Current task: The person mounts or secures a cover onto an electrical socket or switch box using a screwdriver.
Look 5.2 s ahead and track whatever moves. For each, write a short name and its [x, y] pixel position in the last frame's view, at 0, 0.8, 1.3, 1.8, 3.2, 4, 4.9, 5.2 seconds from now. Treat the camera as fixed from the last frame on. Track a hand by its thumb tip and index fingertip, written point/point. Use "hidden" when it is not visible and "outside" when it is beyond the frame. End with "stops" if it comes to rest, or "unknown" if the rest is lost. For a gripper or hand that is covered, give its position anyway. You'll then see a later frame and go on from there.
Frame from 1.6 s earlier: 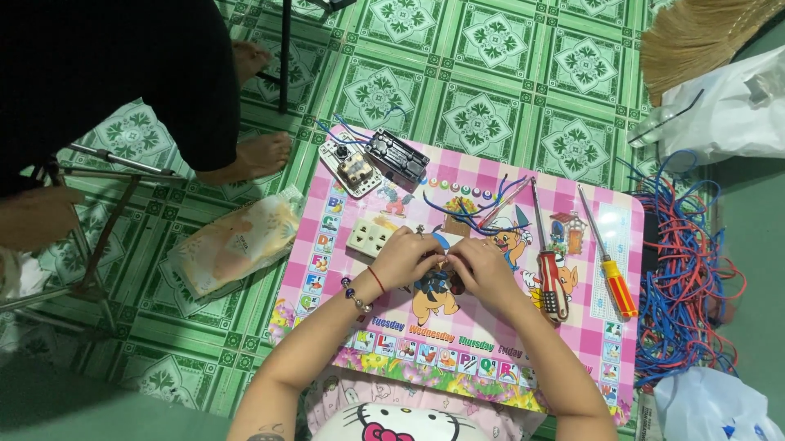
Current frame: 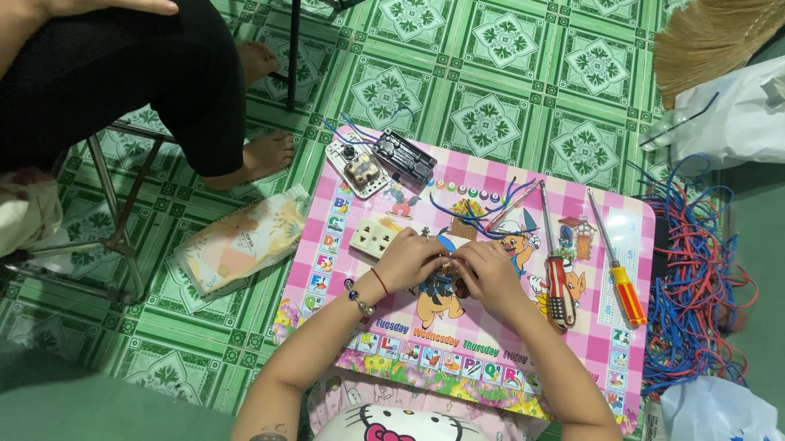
small black circuit breaker: [461, 271] [461, 271] [461, 271] [461, 271] [481, 292] stops
cream socket block with blue wires: [373, 239] [373, 238] [373, 238] [373, 238] [372, 256] stops
left hand: [446, 260]/[444, 258] [444, 261]/[444, 258] [445, 259]/[445, 257] [445, 260]/[443, 257] [445, 277]/[442, 277] [450, 283]/[446, 280] stops
right hand: [455, 261]/[453, 257] [453, 260]/[452, 257] [454, 260]/[452, 258] [452, 261]/[454, 258] [483, 318]/[479, 272] [477, 299]/[473, 277] stops

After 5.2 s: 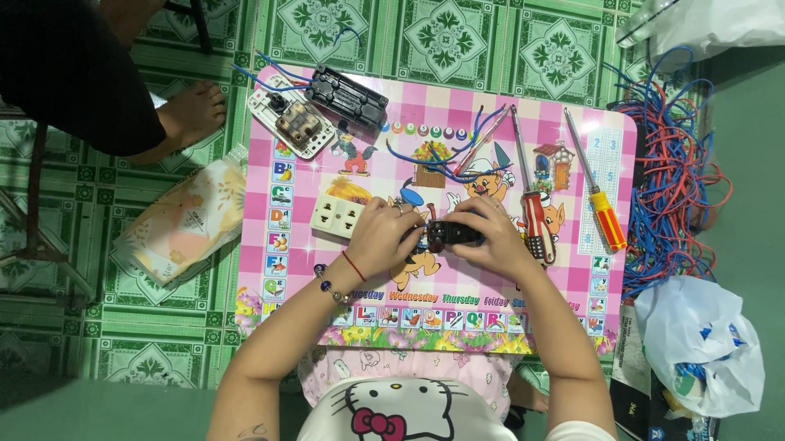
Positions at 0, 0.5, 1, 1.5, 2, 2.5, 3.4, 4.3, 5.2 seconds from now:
left hand: [421, 230]/[420, 226] [419, 228]/[419, 224] [419, 227]/[419, 223] [420, 227]/[419, 224] [420, 228]/[419, 226] [423, 222]/[420, 219] [427, 221]/[421, 215] [416, 244]/[412, 233] [418, 243]/[406, 239]
right hand: [451, 243]/[445, 219] [455, 242]/[448, 220] [453, 239]/[447, 223] [452, 238]/[444, 224] [447, 240]/[441, 221] [451, 232]/[447, 211] [457, 231]/[446, 209] [449, 234]/[445, 210] [437, 240]/[431, 225]

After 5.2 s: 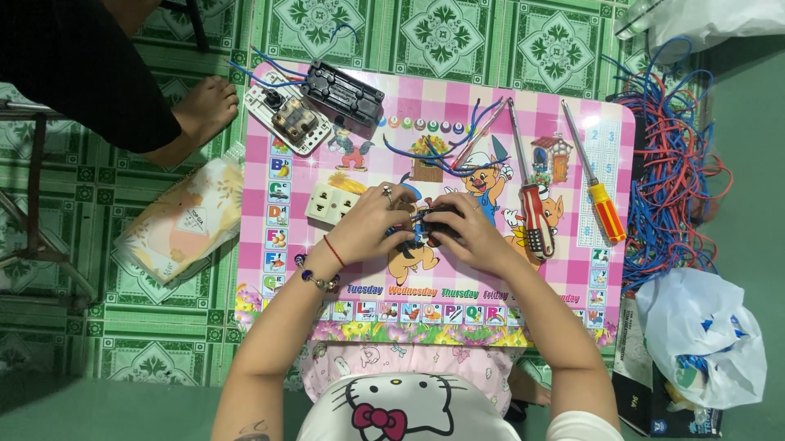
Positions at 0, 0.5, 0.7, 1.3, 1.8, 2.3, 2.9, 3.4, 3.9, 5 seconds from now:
right hand: [433, 233]/[426, 218] [422, 235]/[424, 227] [425, 233]/[423, 228] [427, 237]/[428, 228] [426, 230]/[430, 228] [426, 230]/[428, 228] [425, 250]/[431, 198] [438, 233]/[436, 209] stops

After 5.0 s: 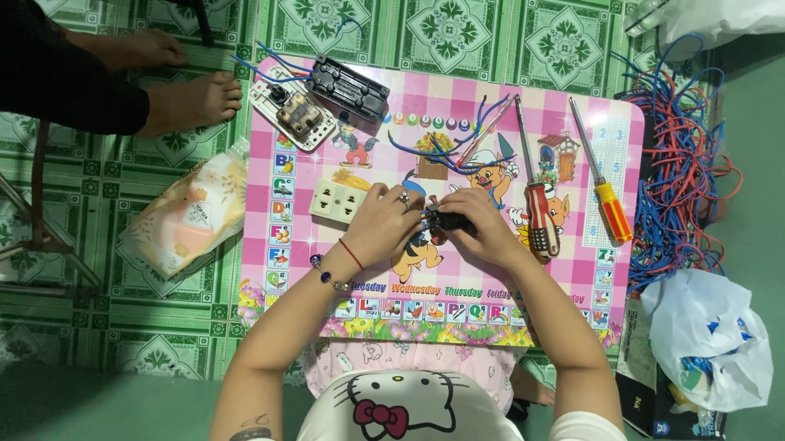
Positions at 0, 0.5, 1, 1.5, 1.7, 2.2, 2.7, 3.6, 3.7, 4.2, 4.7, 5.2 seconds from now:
stars-and-stripes handled screwdriver: [534, 189] [534, 189] [534, 189] [534, 189] [534, 189] [550, 193] [685, 235] [493, 219] [489, 224] [495, 220] [489, 231] [498, 231]
left hand: [424, 222]/[413, 220] [425, 225]/[416, 220] [417, 214]/[407, 213] [420, 228]/[428, 200] [427, 239]/[433, 200] [439, 239]/[437, 200] [399, 198]/[421, 181] [433, 234]/[431, 210] [431, 235]/[430, 211] [431, 234]/[430, 210] [432, 235]/[427, 222] [416, 231]/[411, 227]
right hand: [443, 226]/[439, 207] [443, 228]/[441, 207] [439, 228]/[439, 207] [468, 223]/[482, 179] [549, 204]/[575, 177] [551, 239]/[580, 221] [755, 283]/outside [487, 227]/[539, 198] [472, 244]/[530, 210] [498, 266]/[551, 202] [533, 259]/[557, 246] [535, 270]/[564, 244]

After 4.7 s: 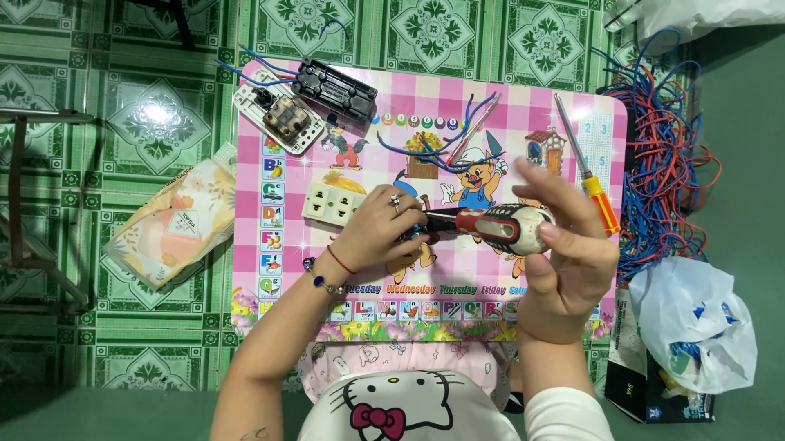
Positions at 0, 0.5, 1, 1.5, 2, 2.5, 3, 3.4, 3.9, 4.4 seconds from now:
stars-and-stripes handled screwdriver: [485, 225] [493, 225] [488, 227] [479, 232] [483, 220] [483, 222] [475, 231] [488, 231] [482, 242] [481, 234]
left hand: [425, 234]/[420, 221] [408, 231]/[403, 227] [409, 230]/[411, 211] [404, 225]/[395, 222] [406, 224]/[402, 217] [405, 224]/[418, 211] stops
right hand: [528, 251]/[551, 237] [530, 263]/[557, 236] [522, 266]/[547, 238] [524, 272]/[550, 242] [551, 262]/[580, 211] [554, 247]/[576, 221] [523, 269]/[540, 246] [543, 262]/[559, 245] [534, 280]/[541, 262] [543, 272]/[550, 243]

